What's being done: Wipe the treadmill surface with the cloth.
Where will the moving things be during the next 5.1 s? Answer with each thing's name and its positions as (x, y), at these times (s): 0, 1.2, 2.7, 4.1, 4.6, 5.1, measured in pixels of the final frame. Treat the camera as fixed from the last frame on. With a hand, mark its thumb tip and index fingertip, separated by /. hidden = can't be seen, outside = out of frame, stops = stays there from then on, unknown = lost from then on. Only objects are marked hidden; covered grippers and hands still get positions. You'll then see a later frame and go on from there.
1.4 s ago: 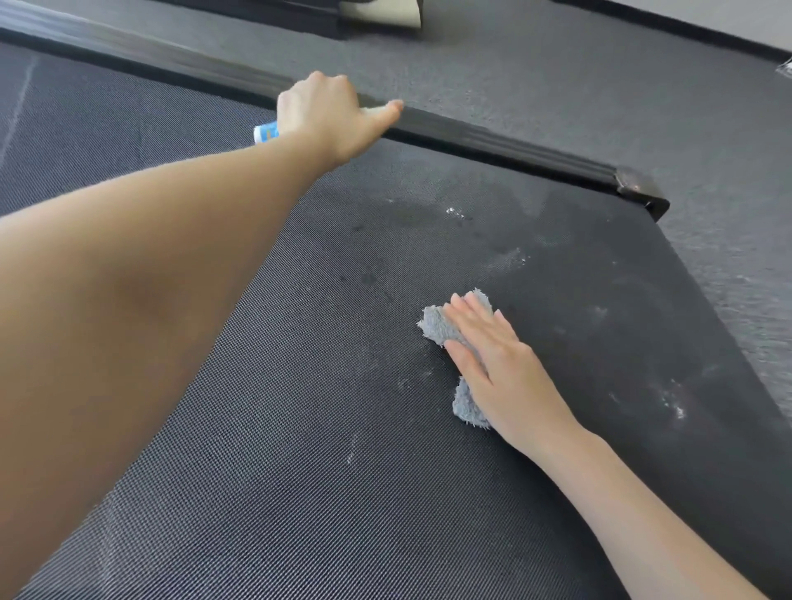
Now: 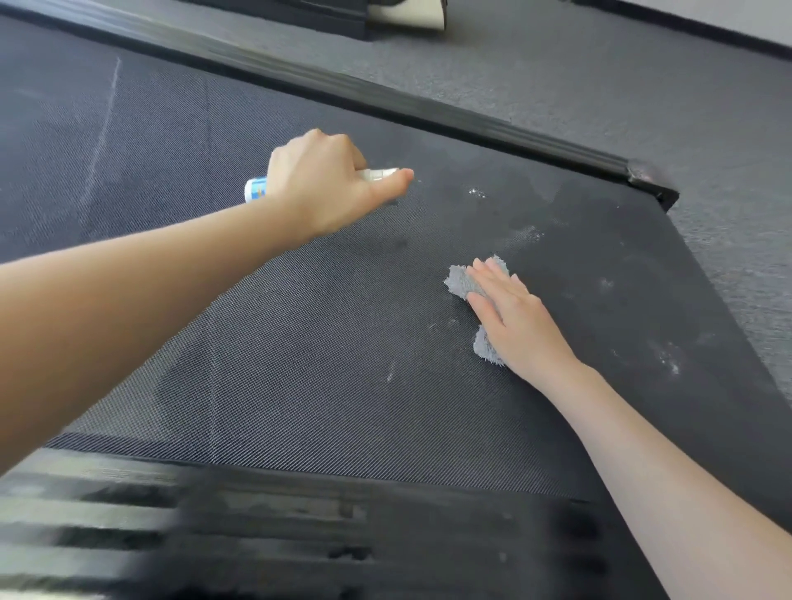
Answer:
gray microfiber cloth: (483, 306) (482, 307) (555, 307) (547, 296) (544, 286) (543, 285)
blue and white spray bottle: (319, 184) (313, 359) (423, 362) (444, 171) (454, 135) (442, 133)
left hand: (413, 166)/(347, 198) (414, 364)/(331, 381) (525, 381)/(439, 382) (507, 154)/(458, 178) (511, 115)/(468, 137) (501, 105)/(457, 136)
right hand: (473, 291)/(468, 260) (475, 292)/(469, 264) (549, 292)/(545, 264) (540, 278)/(529, 250) (533, 269)/(522, 239) (533, 270)/(521, 241)

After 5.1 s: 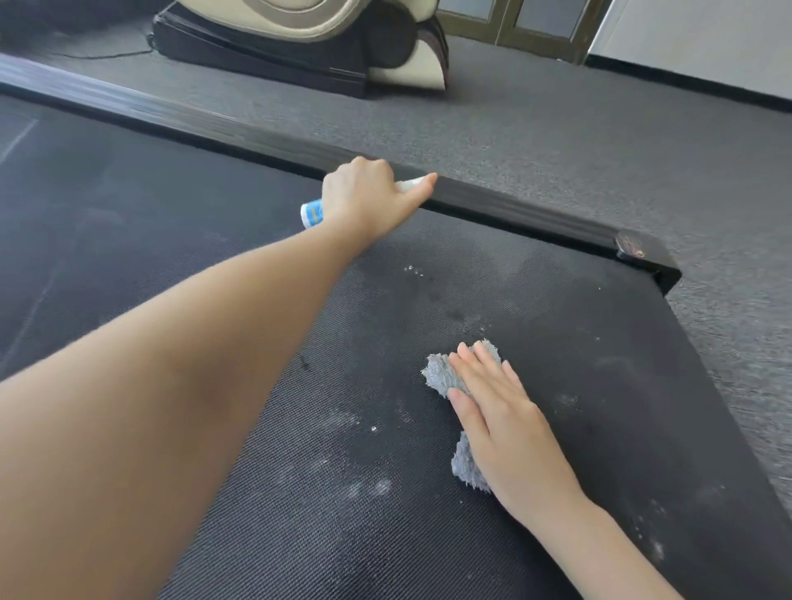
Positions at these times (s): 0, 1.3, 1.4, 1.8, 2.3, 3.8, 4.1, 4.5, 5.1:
gray microfiber cloth: (467, 407) outside outside outside (22, 341) outside (91, 300) (199, 215) (264, 190)
blue and white spray bottle: (361, 203) outside outside outside outside outside outside outside outside
left hand: (432, 173)/(381, 206) outside outside outside outside outside outside outside outside
right hand: (452, 387)/(446, 342) outside outside outside outside outside (74, 287)/(39, 262) (185, 213)/(172, 194) (256, 185)/(251, 170)

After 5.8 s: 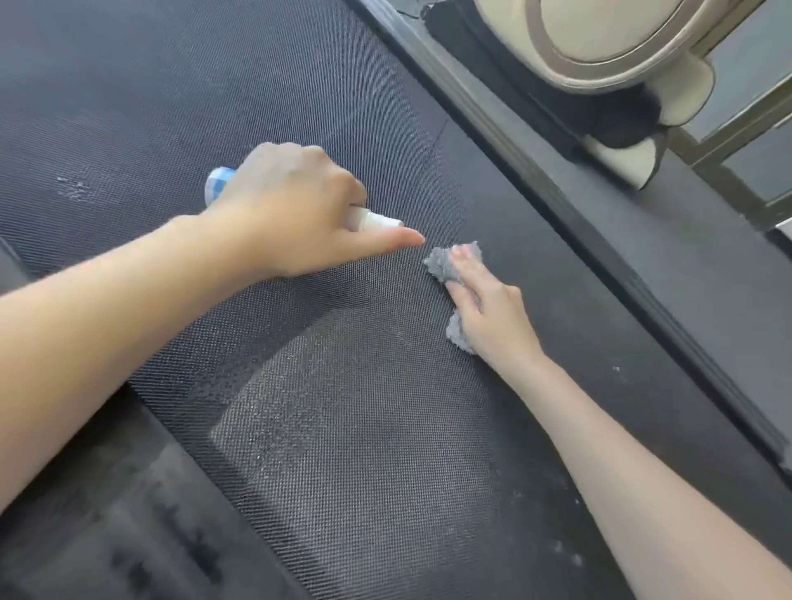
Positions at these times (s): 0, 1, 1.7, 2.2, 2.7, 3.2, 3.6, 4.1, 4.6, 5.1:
gray microfiber cloth: (459, 293) (408, 444) (545, 312) (604, 307) (599, 325) (559, 385) (485, 533) outside (567, 443) (615, 369)
blue and white spray bottle: (299, 207) (381, 259) (444, 303) (492, 315) (506, 332) (505, 370) (498, 399) (526, 448) (577, 449) (576, 406)
left hand: (421, 251)/(327, 233) (517, 315)/(398, 283) (546, 351)/(439, 317) (582, 364)/(478, 331) (605, 388)/(491, 346) (633, 437)/(499, 382) (645, 484)/(487, 405) (667, 518)/(513, 447) (704, 517)/(554, 447) (684, 473)/(549, 410)
right hand: (451, 283)/(449, 246) (410, 440)/(389, 391) (542, 305)/(536, 275) (608, 302)/(605, 280) (601, 318)/(599, 298) (552, 374)/(551, 335) (473, 539)/(463, 470) outside (568, 441)/(557, 398) (619, 364)/(612, 334)

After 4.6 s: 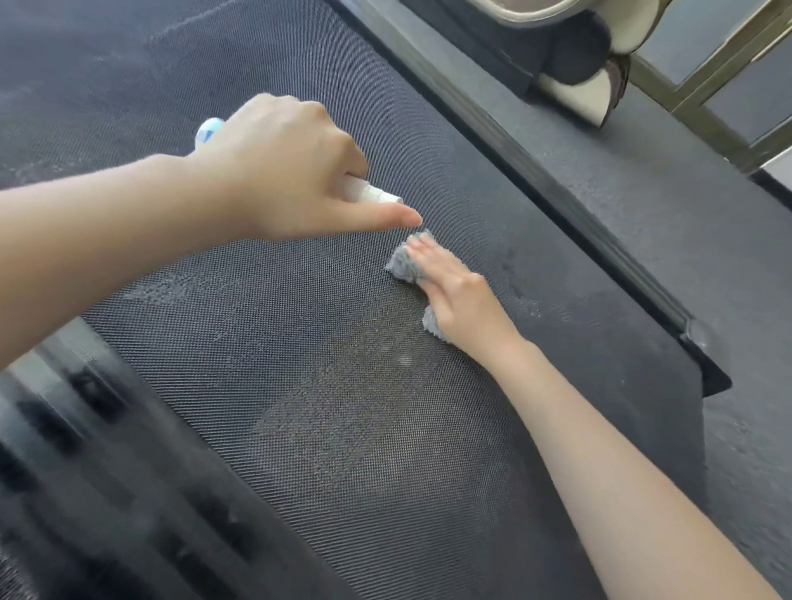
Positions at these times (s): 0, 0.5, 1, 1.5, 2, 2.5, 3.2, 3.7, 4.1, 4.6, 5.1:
gray microfiber cloth: (422, 282) (496, 238) (540, 235) (509, 256) (445, 302) (315, 438) (327, 457) (432, 345) (480, 294) (554, 265) (571, 267)
blue and white spray bottle: (295, 171) (338, 172) (354, 179) (353, 197) (281, 268) (233, 225) (297, 228) (365, 247) (407, 251) (426, 245) (434, 257)
left hand: (412, 224)/(311, 201) (435, 222)/(343, 203) (447, 223)/(354, 210) (456, 246)/(357, 226) (396, 364)/(301, 290) (361, 316)/(257, 261) (431, 300)/(310, 257) (486, 298)/(366, 270) (513, 296)/(405, 273) (519, 285)/(417, 264) (525, 296)/(428, 278)
right hand: (421, 280)/(410, 242) (496, 230)/(493, 206) (544, 226)/(545, 211) (507, 248)/(507, 235) (442, 299)/(438, 261) (313, 446)/(299, 386) (341, 452)/(306, 409) (434, 341)/(417, 301) (483, 289)/(471, 255) (559, 257)/(553, 238) (579, 264)/(575, 255)

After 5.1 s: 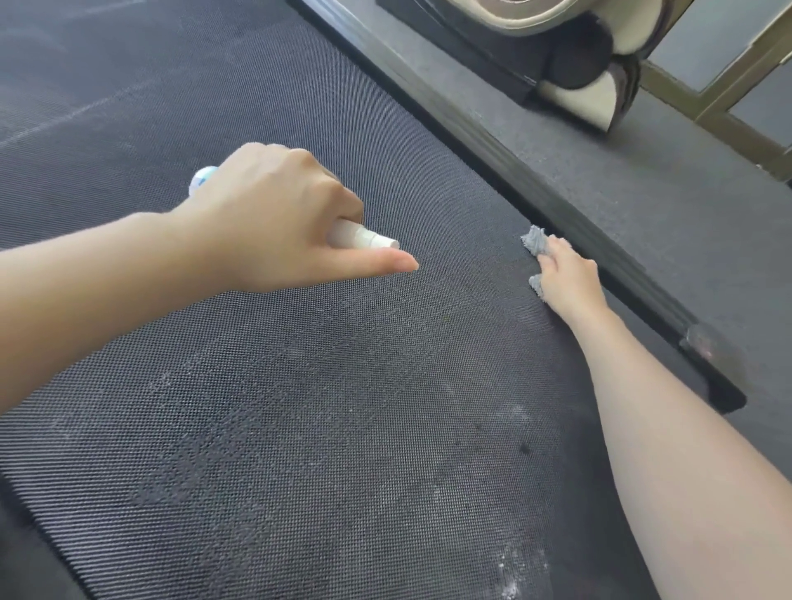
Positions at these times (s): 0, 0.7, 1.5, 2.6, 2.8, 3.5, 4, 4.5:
gray microfiber cloth: (540, 260) (390, 418) outside outside outside outside outside (619, 590)
blue and white spray bottle: (290, 215) (251, 271) (206, 427) outside (367, 599) (478, 420) (567, 342) (615, 338)
left hand: (406, 263)/(302, 247) (401, 343)/(271, 304) (410, 596)/(257, 427) outside outside/(406, 596) (622, 496)/(497, 440) (688, 379)/(593, 362) (723, 380)/(635, 356)
right hand: (547, 255)/(545, 247) (383, 420)/(374, 361) outside/(291, 586) (622, 593)/(630, 531) (621, 593)/(629, 532) (624, 591)/(634, 529) (621, 587)/(631, 521) (623, 570)/(622, 500)

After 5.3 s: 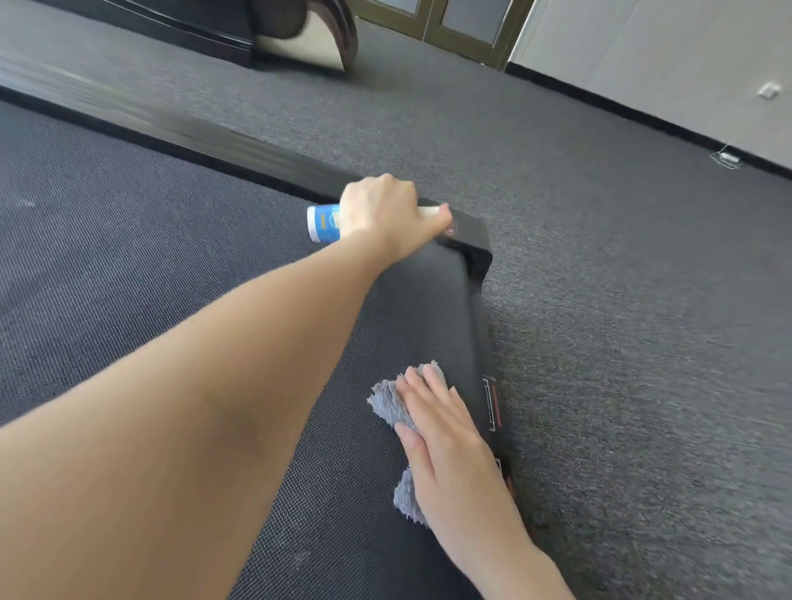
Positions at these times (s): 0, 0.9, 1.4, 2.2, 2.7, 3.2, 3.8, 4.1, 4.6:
gray microfiber cloth: (410, 435) (408, 435) (410, 435) (411, 436) (264, 396) outside outside (2, 535) (202, 288)
blue and white spray bottle: (374, 220) (258, 259) (156, 342) outside hidden hidden hidden outside outside
left hand: (448, 204)/(400, 215) (359, 244)/(288, 267) (298, 334)/(189, 352) outside unknown
right hand: (408, 421)/(393, 365) (401, 417)/(397, 367) (401, 419)/(398, 372) (401, 424)/(400, 380) (247, 387)/(247, 339) outside outside (1, 536)/outside (189, 279)/(167, 247)

